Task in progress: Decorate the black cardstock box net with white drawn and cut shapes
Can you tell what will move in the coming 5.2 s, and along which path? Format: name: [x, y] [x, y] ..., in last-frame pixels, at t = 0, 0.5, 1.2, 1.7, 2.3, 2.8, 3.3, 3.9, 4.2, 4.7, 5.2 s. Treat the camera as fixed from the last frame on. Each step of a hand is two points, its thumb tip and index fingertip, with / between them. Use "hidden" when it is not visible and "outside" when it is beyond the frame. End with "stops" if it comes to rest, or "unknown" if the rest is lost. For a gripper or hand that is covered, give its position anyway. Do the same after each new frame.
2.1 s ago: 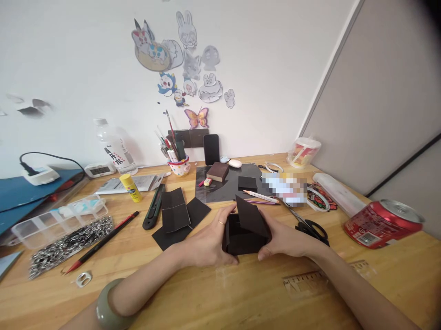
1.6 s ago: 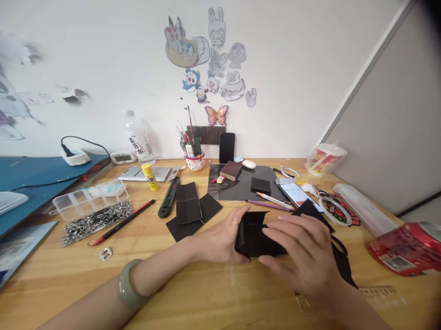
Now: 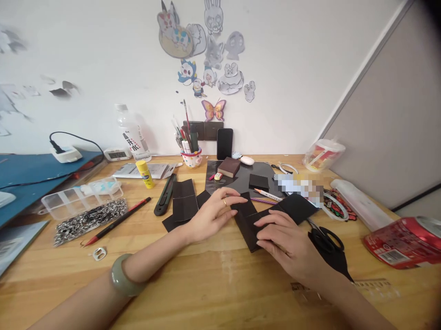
black cardstock box net: [258, 223] [255, 223] [251, 220] [242, 230] [245, 230] [245, 221] [248, 223] [255, 218] [254, 216] [251, 217] [245, 207]
white tape roll: [333, 206] [333, 206] [333, 206] [333, 206] [333, 206] [333, 206] [333, 206] [330, 203] [328, 202] [334, 198] [287, 215]
left hand: [235, 208]/[246, 200] [225, 206]/[227, 201] [225, 213]/[235, 222] [232, 231]/[238, 224] [239, 233]/[245, 228] [236, 223]/[242, 223] [234, 230]/[240, 231] [236, 226]/[237, 230] [238, 224]/[237, 229] [241, 229]/[241, 236] [271, 237]/[260, 224]
right hand: [262, 238]/[260, 245] [263, 245]/[261, 253] [272, 236]/[269, 244] [271, 238]/[269, 245] [273, 233]/[271, 238] [271, 229]/[268, 232] [272, 234]/[269, 238] [316, 199]/[312, 199] [337, 204]/[332, 205] [320, 201]/[323, 206] [269, 221]/[268, 218]

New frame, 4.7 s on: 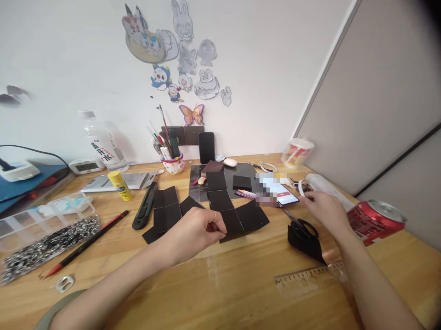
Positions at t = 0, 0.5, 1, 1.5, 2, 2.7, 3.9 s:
black cardstock box net: [231, 218] [223, 210] [223, 210] [223, 217] [228, 228] [223, 235] [218, 233]
white tape roll: [306, 191] [258, 213] [266, 218] [245, 226] [280, 259] [270, 268] [264, 264]
left hand: [223, 232]/[224, 238] [249, 236]/[239, 225] [230, 227]/[236, 224] [198, 239]/[205, 241] [223, 256]/[227, 259] [228, 269]/[234, 263] [237, 266]/[240, 270]
right hand: [295, 195]/[298, 199] [245, 220]/[244, 217] [242, 226]/[241, 225] [221, 230]/[224, 230] [249, 258]/[251, 259] [243, 270]/[245, 273] [242, 264]/[243, 271]

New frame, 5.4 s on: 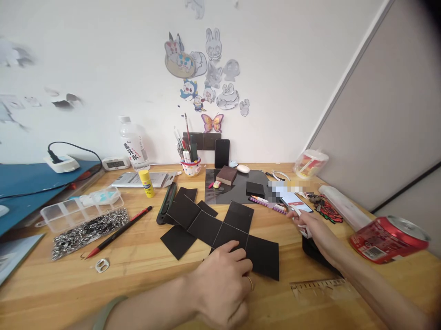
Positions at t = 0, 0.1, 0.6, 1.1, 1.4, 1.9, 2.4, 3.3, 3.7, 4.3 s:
black cardstock box net: [231, 237] [231, 237] [228, 241] [233, 258] [233, 258] [233, 258] [232, 251] [244, 238] [246, 244] [246, 242]
white tape roll: [302, 223] [294, 218] [292, 221] [282, 245] [259, 224] [286, 234] [299, 229] [320, 221] stops
small white tape piece: hidden hidden hidden [254, 316] [254, 316] [254, 316] [254, 316] [247, 224] [250, 234] [249, 234]
left hand: [242, 305]/[237, 295] [241, 306]/[236, 295] [259, 326]/[258, 285] [281, 225]/[288, 221] [259, 205]/[263, 203] [272, 216]/[282, 201] outside/[237, 314] [239, 228]/[238, 224] [244, 234]/[250, 229] [245, 232]/[248, 231]
right hand: [296, 220]/[289, 219] [290, 217]/[285, 220] [288, 230]/[286, 226] [290, 260]/[273, 233] [306, 266]/[292, 225] [296, 262]/[280, 256] [316, 236]/[304, 225] [262, 230]/[258, 231] [260, 232]/[258, 231] [257, 233]/[260, 227]

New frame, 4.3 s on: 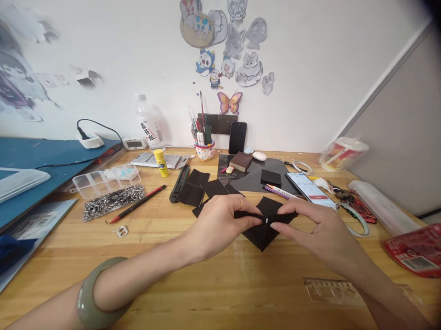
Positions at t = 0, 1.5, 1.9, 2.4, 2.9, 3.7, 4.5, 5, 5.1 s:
black cardstock box net: [260, 229] [257, 230] [258, 231] [258, 232] [259, 232] [262, 237] [252, 218] [256, 214] [256, 214]
left hand: [260, 220]/[263, 218] [259, 218]/[260, 220] [260, 218]/[261, 220] [261, 218]/[261, 222] [262, 219]/[263, 223] [265, 233]/[268, 233] [230, 226]/[238, 230] [256, 244]/[266, 230] [253, 239]/[262, 239]
right hand: [274, 223]/[277, 217] [268, 225]/[272, 226] [270, 224]/[273, 223] [270, 225]/[274, 223] [270, 227]/[274, 229] [269, 234]/[272, 238] [278, 250]/[269, 234] [304, 233]/[280, 225] [299, 232]/[280, 231]

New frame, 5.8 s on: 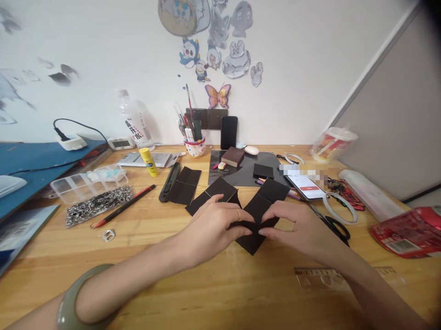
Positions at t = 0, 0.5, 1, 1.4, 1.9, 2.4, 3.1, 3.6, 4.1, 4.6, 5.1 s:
black cardstock box net: [256, 218] [255, 213] [259, 204] [264, 195] [266, 195] [270, 213] [269, 227] [271, 235] [269, 253] [263, 251] [260, 254]
left hand: [249, 231]/[256, 226] [250, 231]/[257, 235] [247, 236]/[252, 239] [243, 233]/[251, 235] [244, 233]/[255, 230] [256, 267]/[255, 252] [253, 274]/[249, 262] [256, 282]/[257, 273] [242, 227]/[241, 225] [237, 214]/[242, 208] [231, 203]/[231, 211]
right hand: [261, 228]/[260, 225] [258, 232]/[258, 233] [259, 235]/[262, 242] [262, 229]/[258, 235] [261, 231]/[261, 233] [285, 207]/[284, 186] [287, 217]/[268, 212] [273, 216]/[260, 210] [266, 211]/[262, 213] [255, 215]/[253, 217] [249, 220]/[246, 223]

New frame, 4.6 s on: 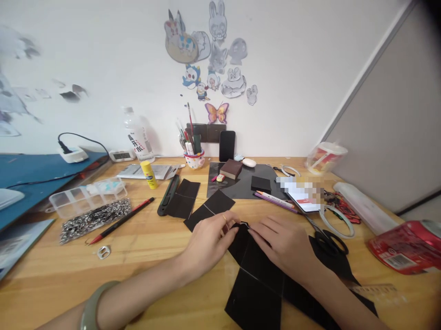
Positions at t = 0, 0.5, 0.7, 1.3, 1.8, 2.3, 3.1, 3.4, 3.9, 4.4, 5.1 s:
black cardstock box net: [262, 268] [259, 272] [255, 265] [250, 292] [244, 289] [245, 284] [244, 285] [244, 285] [244, 285] [244, 285] [246, 301]
small white tape piece: hidden [236, 230] [238, 231] [242, 231] [235, 228] [233, 212] [255, 214] [260, 217] [238, 226] [236, 232] [187, 201]
two-panel black cardstock strip: [209, 210] [209, 210] [209, 210] [209, 210] [209, 210] [209, 210] [213, 214] [224, 216] [240, 246] [242, 239] [190, 199]
left hand: [235, 229]/[240, 222] [229, 217]/[230, 225] [220, 216]/[225, 216] [232, 234]/[240, 232] [229, 219]/[230, 222] [229, 211]/[227, 211] [208, 215]/[207, 198] [220, 208]/[228, 204] [247, 231]/[244, 211] [244, 231]/[239, 239] [189, 184]/[188, 171]
right hand: [253, 229]/[251, 232] [247, 235]/[244, 237] [250, 231]/[244, 233] [243, 235]/[241, 236] [240, 244]/[237, 232] [242, 235]/[240, 218] [256, 213]/[255, 214] [260, 218]/[257, 217] [247, 235]/[236, 224] [245, 239]/[237, 243] outside/[228, 258]

